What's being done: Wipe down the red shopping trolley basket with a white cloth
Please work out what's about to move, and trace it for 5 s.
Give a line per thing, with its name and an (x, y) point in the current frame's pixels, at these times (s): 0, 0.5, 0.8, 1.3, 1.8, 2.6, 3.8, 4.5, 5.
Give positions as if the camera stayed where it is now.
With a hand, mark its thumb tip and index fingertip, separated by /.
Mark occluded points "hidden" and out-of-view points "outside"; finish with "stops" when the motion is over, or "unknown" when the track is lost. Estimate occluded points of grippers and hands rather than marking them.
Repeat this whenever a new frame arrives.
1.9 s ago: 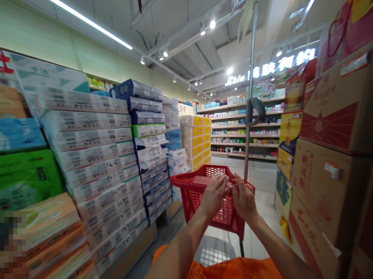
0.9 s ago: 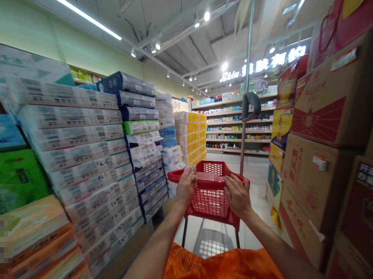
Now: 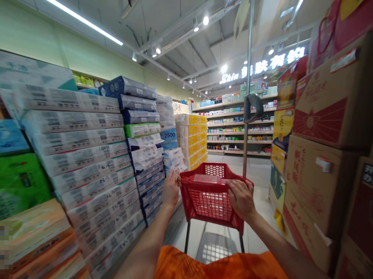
white cloth: (178, 180) (202, 176) (207, 181) (211, 181) (205, 183) (216, 182) (244, 184) (239, 183) (240, 182)
left hand: (185, 177)/(186, 171) (205, 180)/(206, 172) (208, 182)/(209, 173) (213, 182)/(215, 172) (208, 180)/(210, 172) (205, 193)/(201, 174) (202, 191)/(195, 186) (222, 206)/(217, 186) (210, 209)/(212, 189)
right hand: (231, 189)/(225, 182) (231, 188)/(226, 182) (231, 189)/(226, 182) (237, 190)/(235, 176) (242, 185)/(243, 171) (218, 186)/(214, 179) (244, 188)/(243, 177) (242, 178)/(237, 176) (238, 183)/(236, 183)

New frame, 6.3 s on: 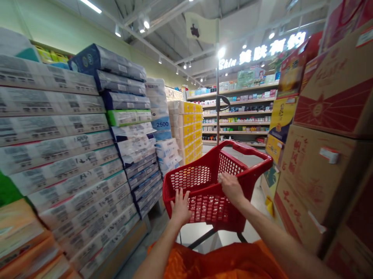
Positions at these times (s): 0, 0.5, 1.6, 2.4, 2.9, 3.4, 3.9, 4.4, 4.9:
white cloth: (221, 178) (208, 185) (193, 190) (162, 201) (170, 197) (188, 207) (191, 201) (197, 199) (212, 210)
left hand: (187, 213)/(188, 192) (177, 214)/(176, 195) (176, 216)/(176, 197) (159, 229)/(155, 210) (157, 239)/(154, 218) (174, 232)/(174, 210) (195, 210)/(196, 205) (182, 221)/(182, 210) (197, 223)/(198, 205)
right hand: (223, 180)/(219, 175) (212, 186)/(207, 181) (202, 195)/(192, 189) (170, 204)/(159, 204) (178, 209)/(166, 207) (192, 214)/(184, 211) (195, 207)/(190, 195) (198, 208)/(190, 203) (213, 214)/(204, 209)

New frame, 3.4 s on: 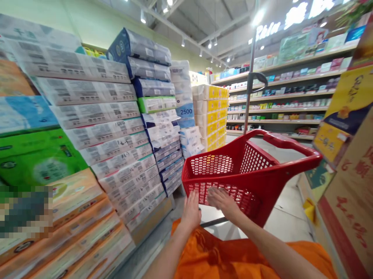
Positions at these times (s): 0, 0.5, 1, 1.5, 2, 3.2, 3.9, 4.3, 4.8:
white cloth: (211, 194) (216, 188) (221, 187) (237, 201) (244, 196) (255, 164) (264, 162) (264, 160) (253, 164)
left hand: (198, 213)/(197, 193) (219, 198)/(220, 193) (205, 205)/(205, 195) (221, 210)/(221, 193) (230, 210)/(231, 194) (221, 191)/(220, 174) (217, 196)/(212, 177) (207, 195)/(202, 177) (203, 200)/(199, 181)
right hand: (216, 200)/(208, 196) (220, 195)/(215, 182) (222, 196)/(214, 190) (238, 204)/(228, 198) (247, 206)/(237, 199) (265, 170)/(253, 165) (269, 167)/(260, 161) (267, 168)/(257, 160) (259, 172)/(248, 164)

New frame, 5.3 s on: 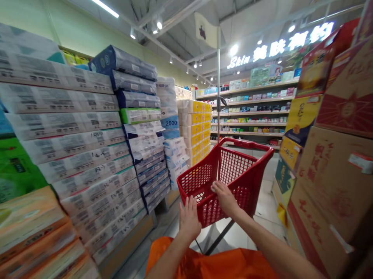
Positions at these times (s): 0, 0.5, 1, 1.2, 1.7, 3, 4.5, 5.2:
red shopping trolley: (221, 184) (226, 181) (228, 180) (225, 180) (220, 177) (217, 178) (212, 185) (212, 182)
white cloth: (214, 188) (232, 193) (212, 197) (228, 197) (222, 221) (221, 200) (216, 207) (223, 207)
left hand: (198, 223)/(194, 199) (212, 216)/(213, 198) (204, 214)/(208, 195) (201, 214)/(207, 195) (197, 211)/(205, 194) (195, 229)/(205, 209) (220, 214)/(214, 198) (221, 212)/(225, 205)
right hand: (221, 192)/(212, 185) (234, 200)/(226, 192) (217, 203)/(211, 193) (230, 205)/(222, 195) (223, 227)/(213, 222) (227, 218)/(217, 209) (215, 201)/(213, 190) (227, 204)/(225, 190)

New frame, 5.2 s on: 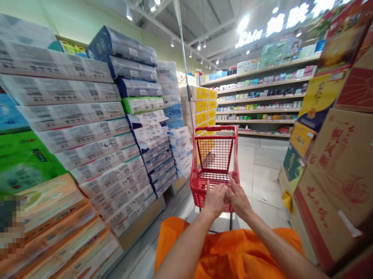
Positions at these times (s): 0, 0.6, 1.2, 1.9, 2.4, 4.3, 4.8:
red shopping trolley: (215, 169) (215, 169) (215, 169) (215, 170) (215, 170) (224, 168) (227, 174)
white cloth: (226, 191) (223, 194) (206, 193) hidden hidden (213, 171) (211, 174)
left hand: (224, 196)/(228, 190) (217, 195)/(221, 188) (207, 192)/(210, 188) (227, 196)/(229, 191) (226, 196)/(228, 192) (222, 175)/(217, 173) unknown

